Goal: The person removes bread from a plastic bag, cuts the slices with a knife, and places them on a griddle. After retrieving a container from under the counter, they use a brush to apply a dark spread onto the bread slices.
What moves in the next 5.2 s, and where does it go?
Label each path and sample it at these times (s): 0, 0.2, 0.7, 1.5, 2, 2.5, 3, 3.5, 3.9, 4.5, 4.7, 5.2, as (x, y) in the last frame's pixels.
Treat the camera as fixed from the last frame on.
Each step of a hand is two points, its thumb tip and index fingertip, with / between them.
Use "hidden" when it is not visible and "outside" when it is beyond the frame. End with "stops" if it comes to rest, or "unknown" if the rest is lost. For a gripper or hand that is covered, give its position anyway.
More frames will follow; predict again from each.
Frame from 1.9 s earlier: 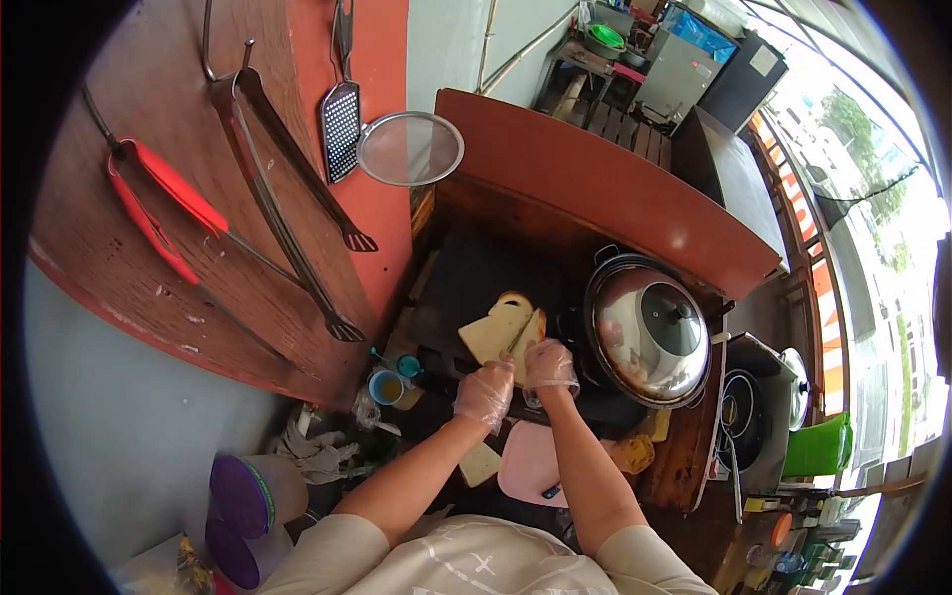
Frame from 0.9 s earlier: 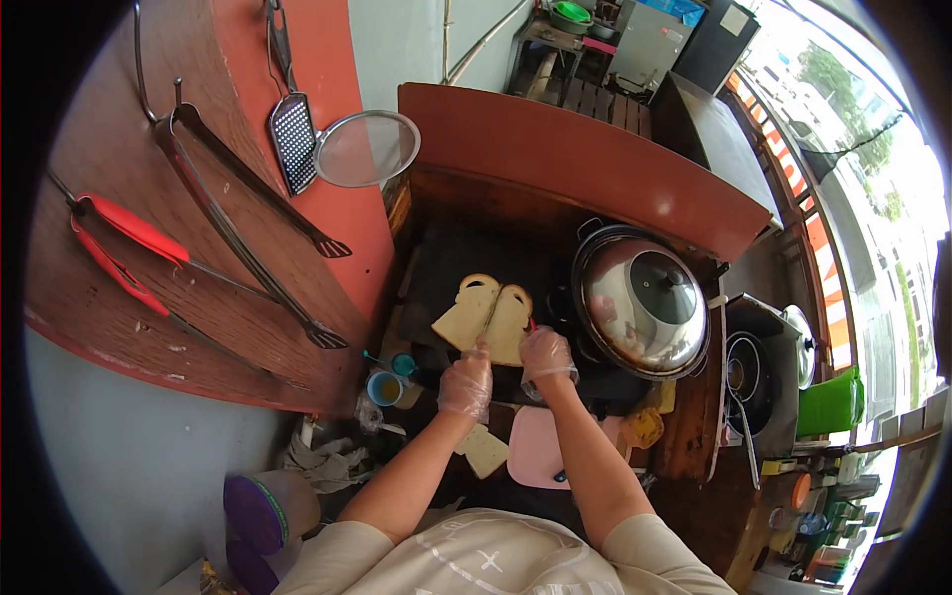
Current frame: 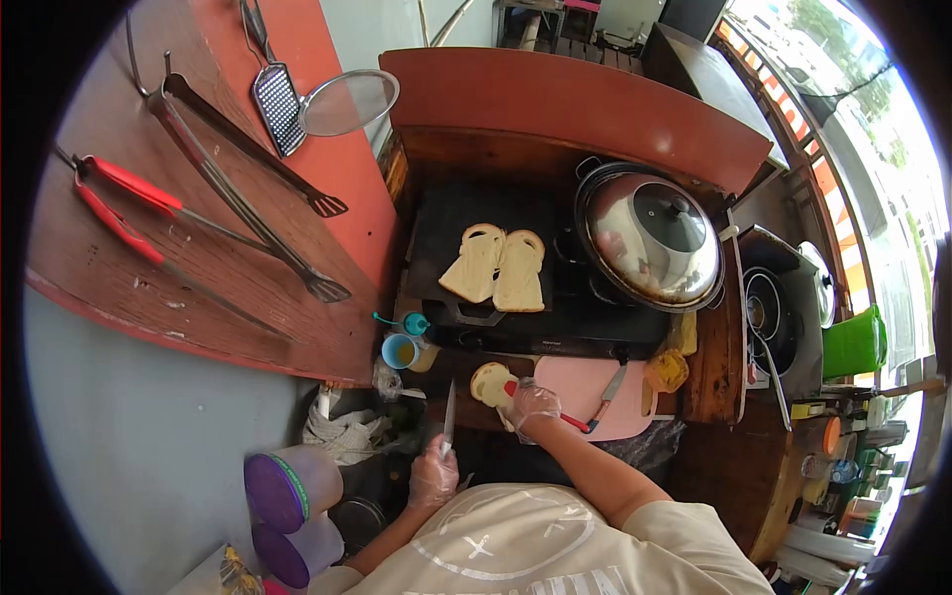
white-handled knife: (449, 422) (462, 424) (464, 420) (472, 414) (479, 410) (479, 406) (477, 407) (481, 403) (479, 406) (480, 407) (474, 416) (456, 389)
red silicone spatula: (544, 408) (543, 410) (518, 393) (522, 411) (526, 411) (522, 409) (523, 409) (521, 405) (523, 409) (525, 412) (526, 412) (543, 406)
left hand: (453, 447)/(445, 429) (465, 441)/(459, 426) (469, 438)/(460, 422) (474, 436)/(465, 414) (477, 428)/(476, 409) (474, 428)/(477, 406) (471, 429)/(474, 411) (472, 426)/(476, 408) (468, 430)/(473, 410) (471, 431)/(476, 411) (464, 444)/(466, 426) (451, 405)/(446, 397)
right hand: (502, 405)/(527, 387) (497, 408)/(523, 386) (498, 406)/(524, 384) (490, 384)/(503, 385) (503, 384)/(510, 383) (499, 382)/(516, 389) (510, 387)/(518, 390) (509, 383)/(517, 390) (513, 390)/(521, 392) (507, 394)/(519, 391) (510, 387)/(519, 393) (520, 377)/(533, 385)

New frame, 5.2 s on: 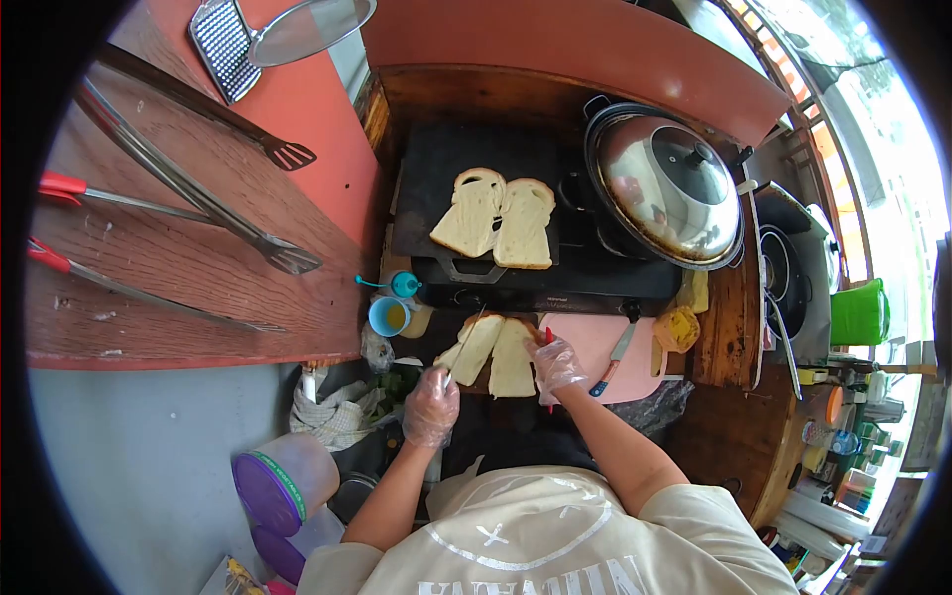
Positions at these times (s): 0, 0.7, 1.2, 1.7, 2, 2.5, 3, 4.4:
white-handled knife: (455, 357) (457, 339) (450, 368) (589, 344) stops
red silicone spatula: (549, 369) (547, 352) (560, 345) (690, 383) (686, 373) (688, 325) (686, 326) (543, 338)
left hand: (449, 375)/(444, 366) (460, 363)/(446, 357) (464, 390)/(452, 387) (567, 362)/(571, 341) (663, 383)/(659, 373) (682, 328)/(675, 330) (682, 326)/(677, 324) (542, 359)/(542, 346)
right hand: (524, 338)/(537, 346) (518, 327)/(536, 333) (537, 329)/(541, 329) (677, 350)/(670, 364) (709, 349)/(695, 351) (677, 369)/(680, 355) (673, 335)/(687, 323) (643, 368)/(641, 371)

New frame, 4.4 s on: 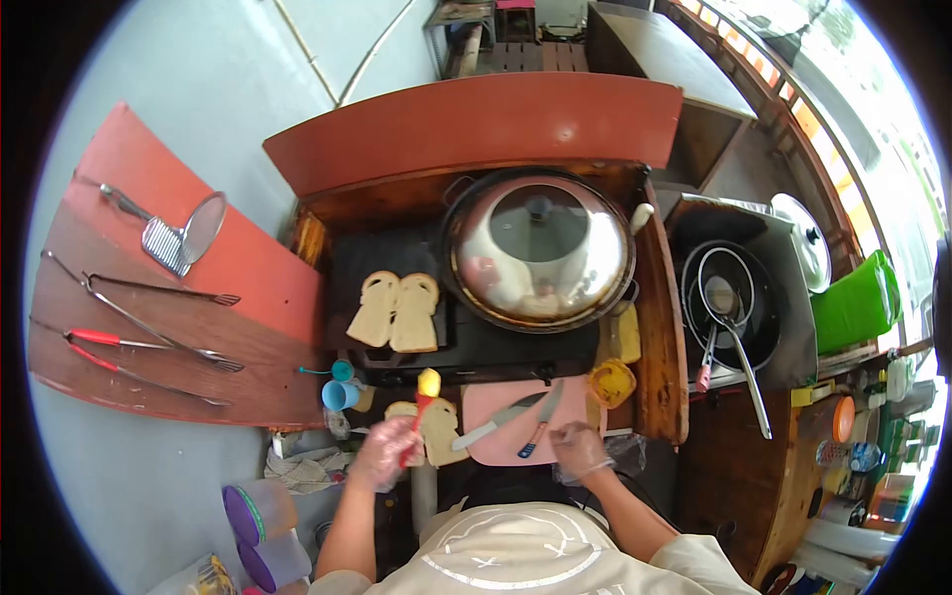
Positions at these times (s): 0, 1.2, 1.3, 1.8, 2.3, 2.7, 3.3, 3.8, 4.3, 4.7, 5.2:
red silicone spatula: (419, 411) (390, 306) (390, 324) (374, 305) (390, 294) (326, 290) (350, 307) (339, 317) (311, 334) (364, 359) (402, 365)
left hand: (416, 428)/(422, 417) (365, 306)/(380, 301) (365, 314)/(380, 312) (356, 317)/(366, 316) (366, 304)/(380, 298) (314, 298)/(320, 296) (338, 309)/(345, 306) (327, 322)/(334, 319) (300, 342)/(304, 344) (352, 377)/(354, 367) (384, 374)/(387, 365)
right hand: (552, 429)/(558, 432) (425, 342)/(433, 332) (427, 342)/(434, 334) (427, 343)/(434, 337) (431, 342)/(439, 338) (431, 343)/(438, 337) (429, 342)/(435, 336) (422, 345)/(430, 341) (420, 361)/(431, 357) stops

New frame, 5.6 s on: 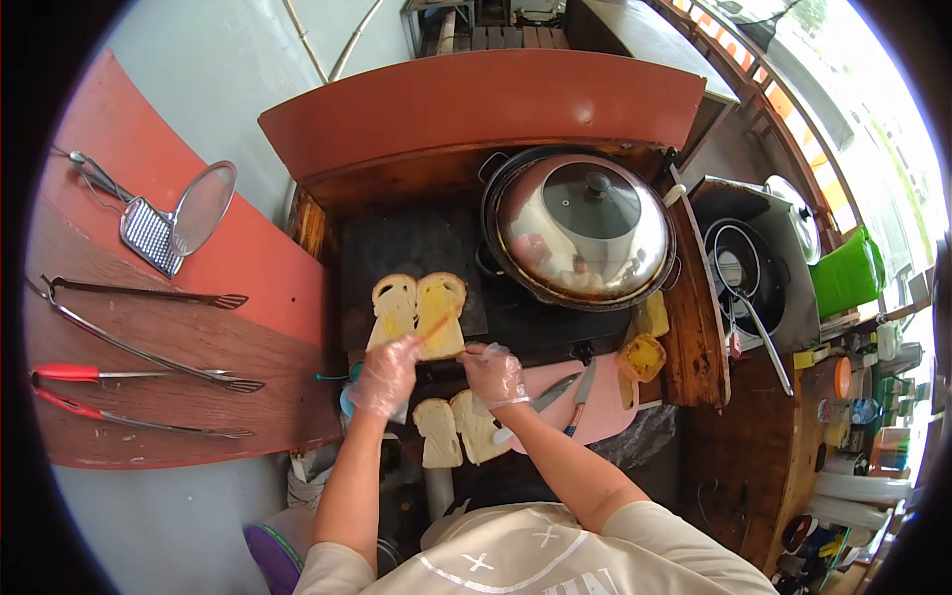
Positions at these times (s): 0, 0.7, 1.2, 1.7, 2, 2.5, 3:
red silicone spatula: (425, 336) (436, 363) (419, 338) (437, 372) (583, 405) (665, 407) hidden
left hand: (414, 341)/(416, 333) (414, 371)/(419, 361) (401, 358)/(405, 350) (423, 387)/(423, 381) (561, 414)/(559, 409) (671, 395)/(667, 388) (725, 467)/(729, 464)
right hand: (463, 351)/(470, 347) (460, 355)/(467, 351) (460, 349)/(467, 351) (459, 354)/(462, 353) (589, 466)/(585, 470) (727, 512)/(720, 517) (708, 481)/(705, 488)

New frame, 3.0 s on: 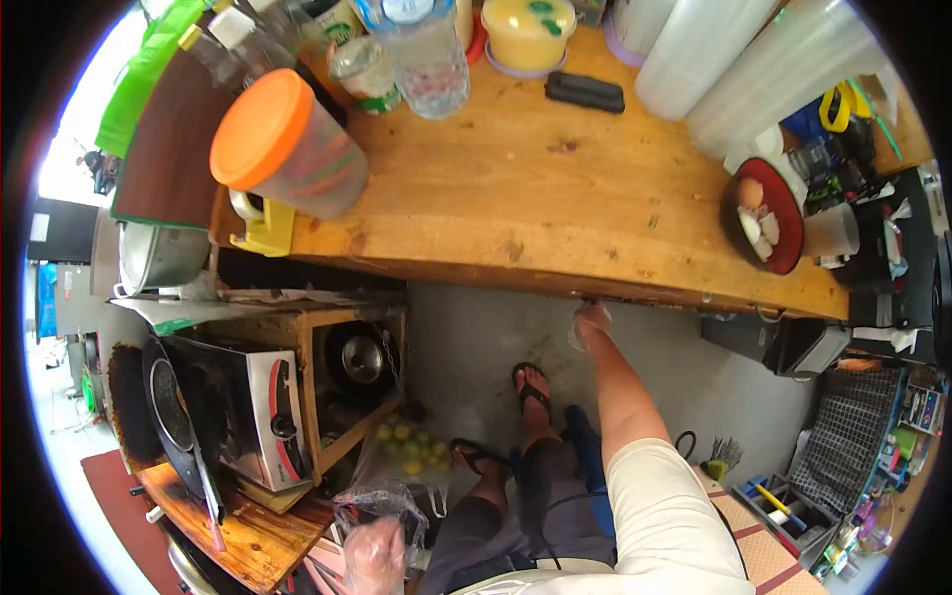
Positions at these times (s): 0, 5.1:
left hand: (401, 533)/(399, 524) (496, 291)/(489, 284)

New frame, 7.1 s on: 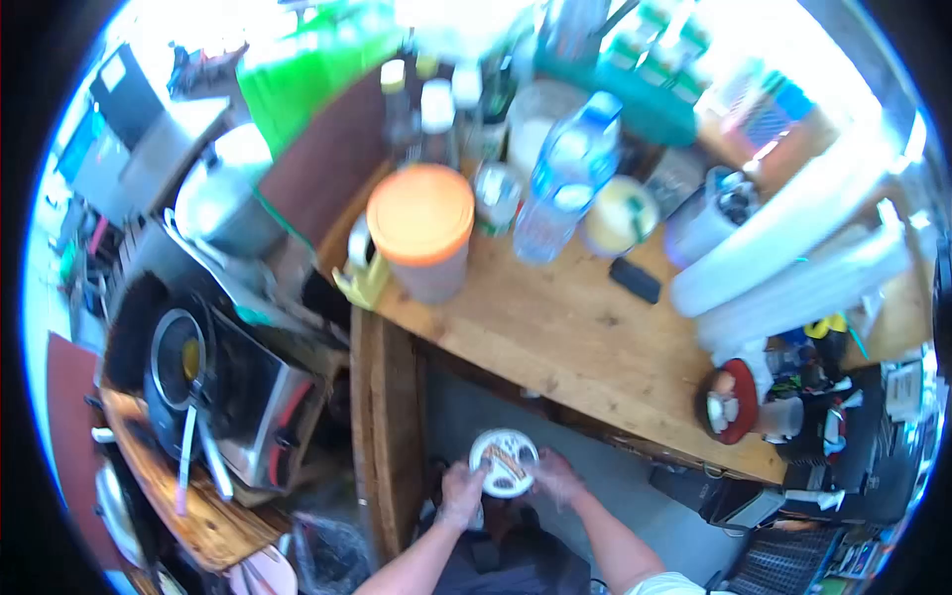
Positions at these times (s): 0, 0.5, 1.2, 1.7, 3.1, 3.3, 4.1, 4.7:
yellow spread tub with white lid: (503, 463) (624, 577) outside outside (746, 521) (797, 519) (787, 535) (752, 551)
wooden cabinet door: (387, 439) (373, 446) (472, 401) stops
left hand: (488, 464)/(483, 466) (401, 557)/(381, 545) outside unknown
right hand: (524, 453)/(525, 460) (645, 583)/(640, 572) outside outside (754, 539)/(750, 534) (794, 545)/(802, 534) (746, 554)/(757, 533) (743, 571)/(736, 553)

